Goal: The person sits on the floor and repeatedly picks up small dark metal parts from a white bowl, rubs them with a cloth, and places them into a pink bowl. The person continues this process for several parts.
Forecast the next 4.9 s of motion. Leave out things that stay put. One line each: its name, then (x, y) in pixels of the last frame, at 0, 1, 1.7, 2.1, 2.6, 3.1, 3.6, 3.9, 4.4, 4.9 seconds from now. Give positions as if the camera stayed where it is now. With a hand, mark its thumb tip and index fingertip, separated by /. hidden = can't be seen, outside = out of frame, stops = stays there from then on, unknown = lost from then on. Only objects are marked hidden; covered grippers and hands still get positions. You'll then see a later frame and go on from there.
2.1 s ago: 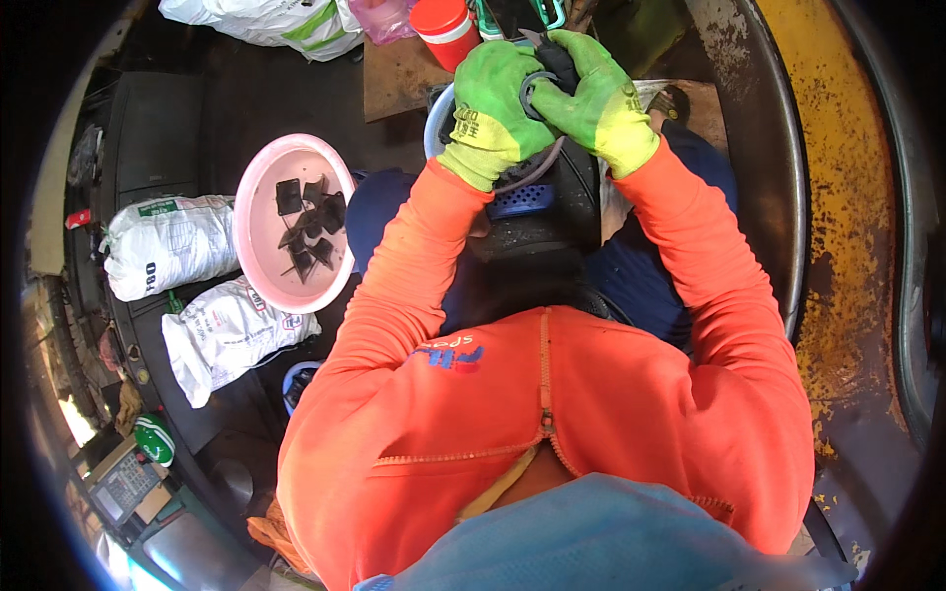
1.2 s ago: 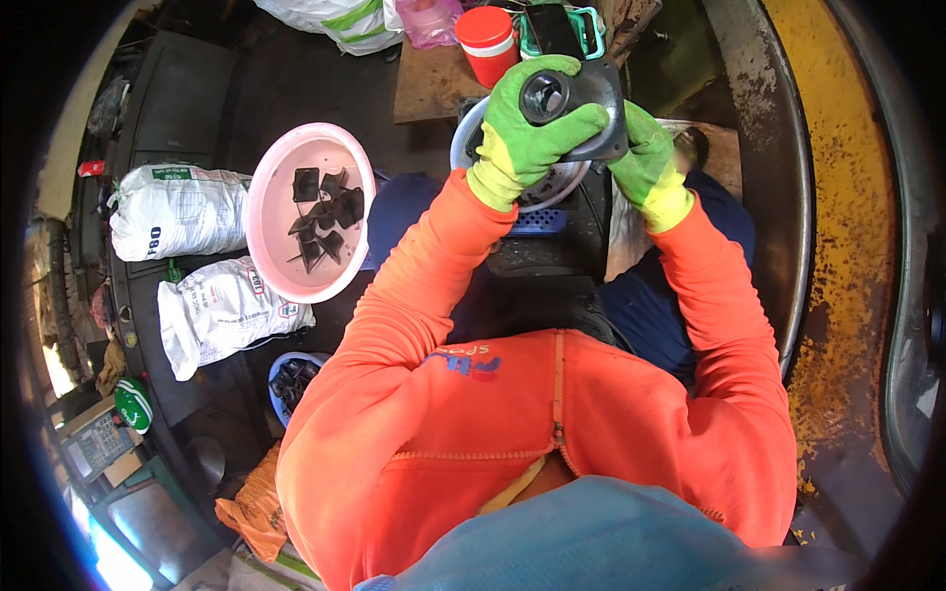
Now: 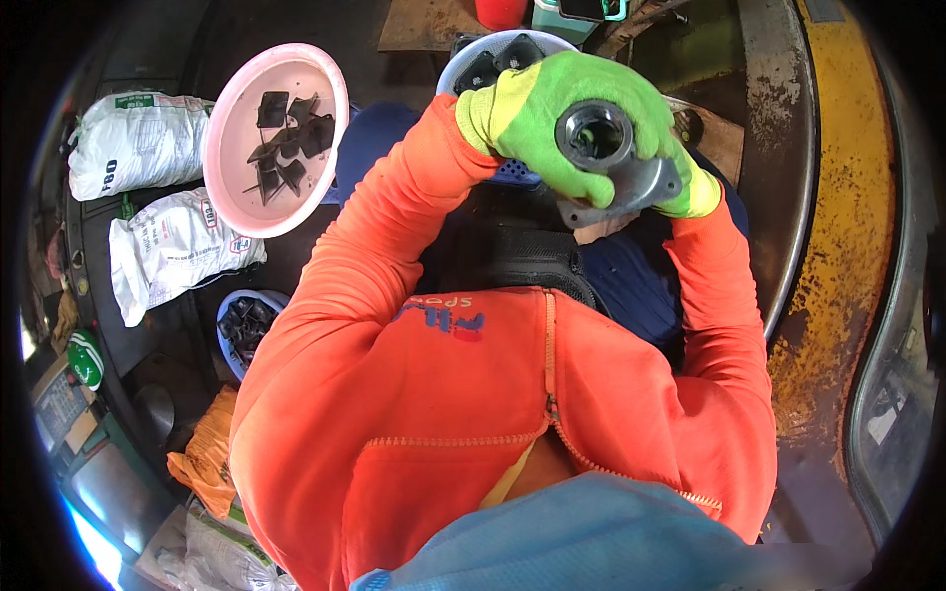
black plastic horn-shaped part: (609, 160) (629, 104) (626, 100) (629, 115) (602, 154) (641, 106) (619, 139) (641, 99) (607, 182) (642, 91)
left hand: (600, 202)/(645, 150) (641, 127)/(651, 75) (634, 136)/(662, 81) (638, 144)/(659, 87) (590, 178)/(656, 139) (651, 136)/(654, 75) (620, 171)/(652, 122) (658, 126)/(656, 65) (605, 225)/(650, 179) (657, 126)/(664, 51)
right hand: (591, 182)/(574, 127) (576, 153)/(584, 75) (586, 115)/(598, 57) (571, 138)/(588, 73) (570, 150)/(569, 94) (599, 104)/(598, 61) (585, 166)/(585, 101) (626, 106)/(620, 56) (591, 201)/(579, 129) (621, 96)/(627, 45)

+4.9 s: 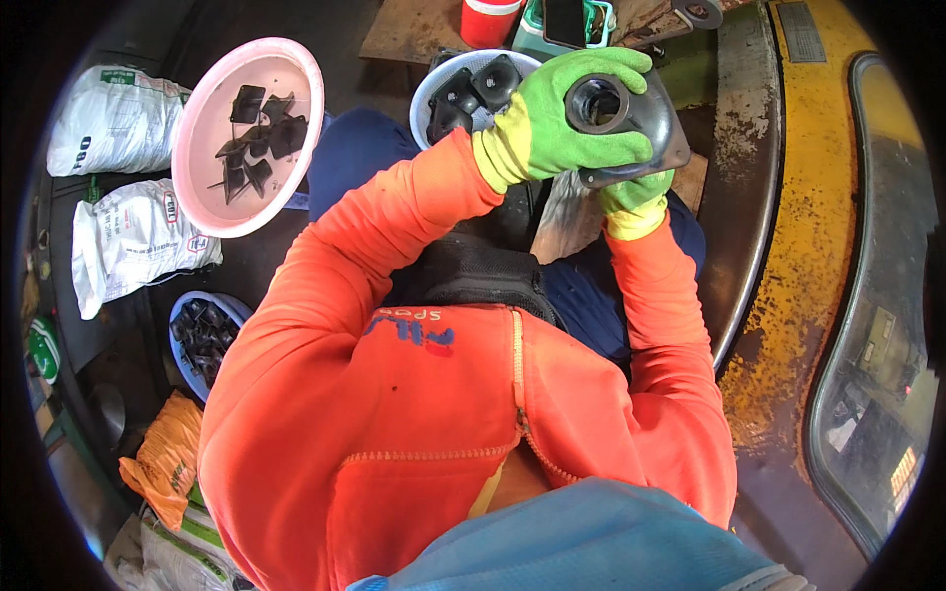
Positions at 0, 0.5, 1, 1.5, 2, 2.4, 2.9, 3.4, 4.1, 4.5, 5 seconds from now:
black plastic horn-shaped part: (621, 121) (603, 167) (579, 206) (591, 163) (571, 215) (624, 126) (593, 190) (566, 76) (547, 72) stops
small trimming knife: hidden hidden hidden hidden hidden hidden hidden (617, 156) (652, 100) (603, 97) (580, 102)
left hand: (631, 155)/(648, 85) (606, 205)/(649, 150) (560, 248)/(616, 210) (598, 199)/(630, 151) (545, 244)/(614, 219) (634, 172)/(649, 91) (584, 240)/(642, 189) (579, 123)/(610, 62) (525, 15)/(591, 45) (519, 11)/(584, 45) (535, 34)/(578, 22)
right hand: (600, 124)/(611, 76) (555, 203)/(564, 129) (568, 201)/(542, 155) (543, 196)/(555, 121) (557, 185)/(541, 141) (585, 135)/(598, 78) (551, 228)/(546, 151) (636, 103)/(599, 92) (655, 92)/(647, 72) (603, 110)/(607, 83) (577, 123)/(575, 97)

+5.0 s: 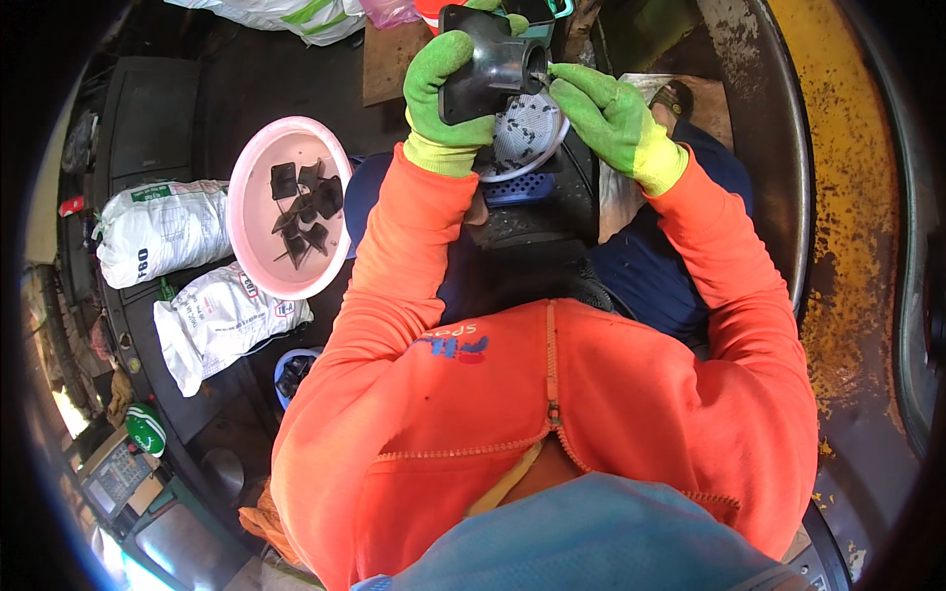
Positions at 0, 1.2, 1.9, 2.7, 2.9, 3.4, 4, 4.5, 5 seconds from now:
black plastic horn-shaped part: (488, 66) (548, 88) (495, 80) (477, 79) (476, 76) (483, 74) (462, 54) (332, 88) (354, 310)
small trimming knife: (547, 78) (617, 90) (562, 62) (541, 83) (538, 87) (539, 98) (614, 81) (578, 85) (568, 84)
left hand: (453, 42)/(499, 6) (484, 52)/(543, 16) (455, 39)/(520, 14) (431, 78)/(484, 6) (443, 86)/(465, 3) (504, 111)/outside (400, 39)/outside (294, 110)/(297, 70) (362, 317)/(349, 309)
right hand: (552, 99)/(541, 75) (592, 91)/(578, 62) (572, 80)/(555, 50) (551, 119)/(536, 92) (548, 121)/(531, 93) (552, 106)/(518, 126) (613, 44)/(588, 31) (563, 51)/(546, 36) (547, 58)/(542, 68)

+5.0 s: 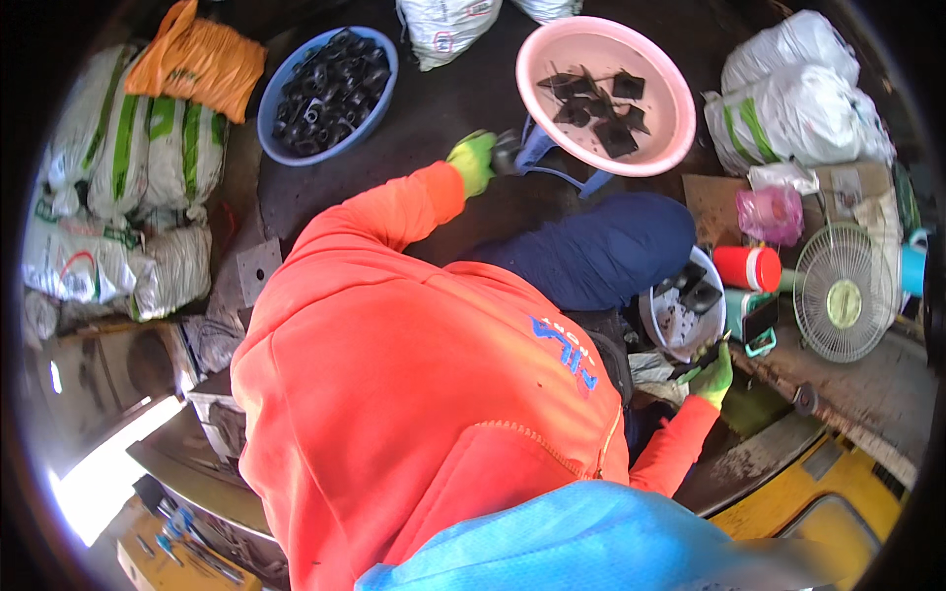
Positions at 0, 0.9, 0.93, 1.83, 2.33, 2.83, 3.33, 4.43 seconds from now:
small trimming knife: (707, 356) (673, 368) (673, 369) hidden hidden hidden (629, 272) hidden
yellow sliding machine door with window: (828, 532) (828, 532) (828, 532) (828, 532) (758, 575) (824, 518) (853, 523) (853, 523)
left hand: (501, 162)/(503, 145) (492, 139)/(500, 136) (513, 150)/(524, 144) (669, 319)/(665, 324) (658, 312)/(647, 311) (653, 309)/(643, 307) (663, 263)/(659, 266) (763, 400)/(745, 413)
right hand: (725, 344)/(718, 338) (697, 362)/(701, 347) (694, 363)/(699, 347) outside outside (775, 585)/(770, 574) outside unknown

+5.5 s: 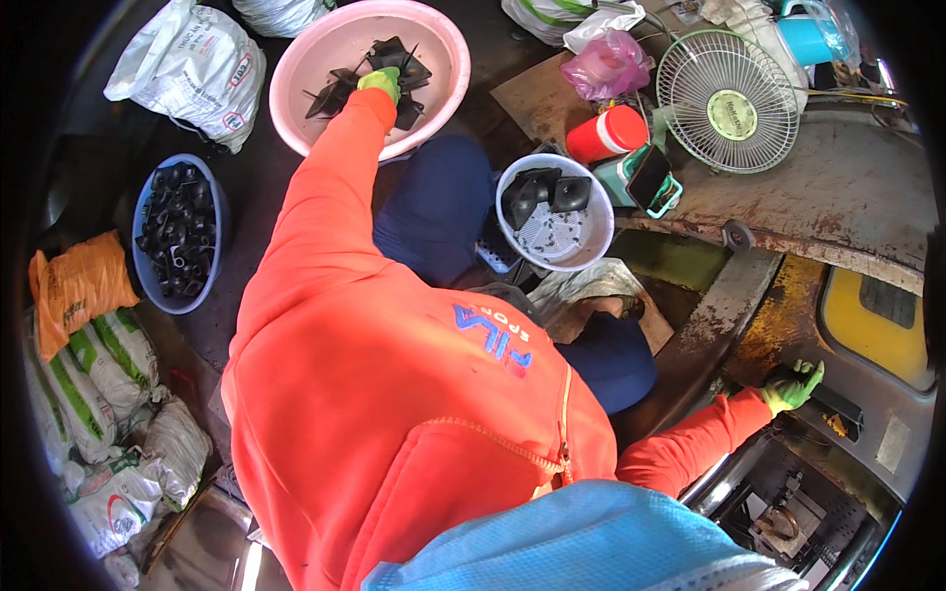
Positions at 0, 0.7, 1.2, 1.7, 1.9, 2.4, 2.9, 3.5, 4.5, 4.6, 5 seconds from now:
small trimming knife: hidden hidden hidden hidden hidden hidden hidden (497, 208) (492, 212) (493, 213) (559, 219)
yellow sliding machine door with window: (865, 340) (867, 370) (847, 454) (808, 516) (807, 518) (801, 508) (800, 492) (784, 504) (775, 498) (774, 498) (706, 454)
left hand: (394, 72)/(397, 75) (548, 229)/(538, 246) (531, 241)/(522, 246) (531, 239)/(524, 248) (523, 235)/(514, 242) (508, 228)/(500, 234) (501, 232)/(493, 237) (494, 228)/(486, 230) (493, 228)/(483, 233) (494, 228)/(484, 233) (560, 238)/(560, 250)
right hand: (819, 370)/(818, 359) (774, 440)/(777, 447) (754, 506)/(764, 522) (708, 583)/outside (705, 579)/(712, 589) outside (688, 590)/outside (688, 590)/outside (687, 590)/outside (687, 590)/outside (692, 563)/(705, 558)

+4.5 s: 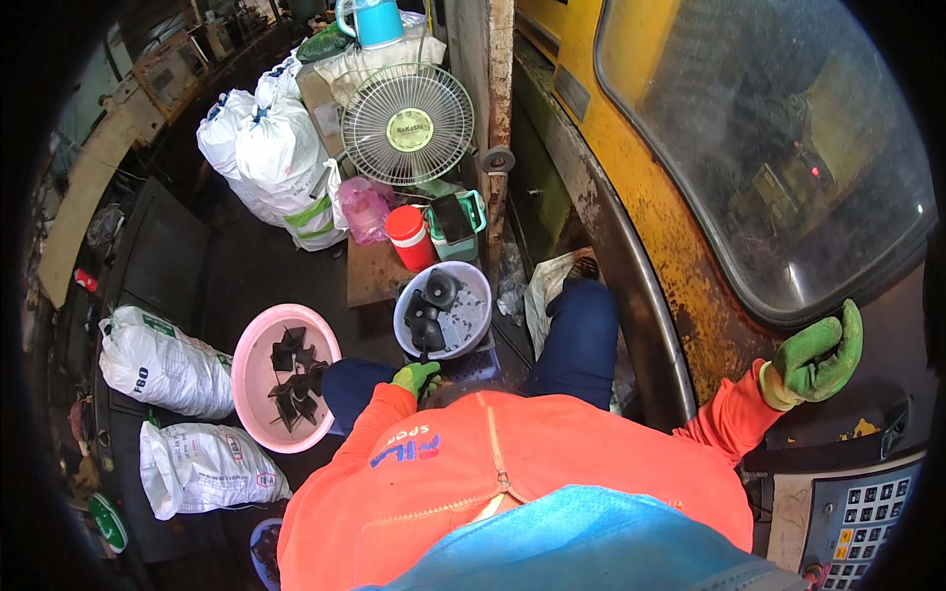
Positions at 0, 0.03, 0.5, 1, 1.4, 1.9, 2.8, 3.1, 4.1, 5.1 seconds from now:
small trimming knife: (424, 359) (425, 359) (438, 315) (460, 249) (470, 260) (483, 275) hidden hidden hidden hidden
yellow sliding machine door with window: (761, 163) (761, 164) (643, 204) stops
black plastic horn-shaped part: (427, 335) (427, 335) (427, 335) (427, 335) (431, 338) (451, 252) (442, 252) (444, 254) (447, 268) (445, 287)
left hand: (436, 365)/(437, 374) (436, 364)/(437, 373) (436, 325)/(447, 330) (437, 285)/(442, 277) (424, 333)/(413, 329) (450, 266)/(449, 248) (465, 255)/(435, 231) (469, 254)/(441, 235) (458, 292)/(463, 242) (461, 305)/(470, 268)
right hand: (840, 323)/(852, 310) (840, 323)/(852, 310) (783, 317)/(783, 294) (462, 220)/(452, 227) (467, 221)/(462, 226) (471, 222)/(467, 229) (453, 274)/(451, 252) (445, 269)/(446, 242) (454, 297)/(440, 260) (472, 315)/(450, 284)

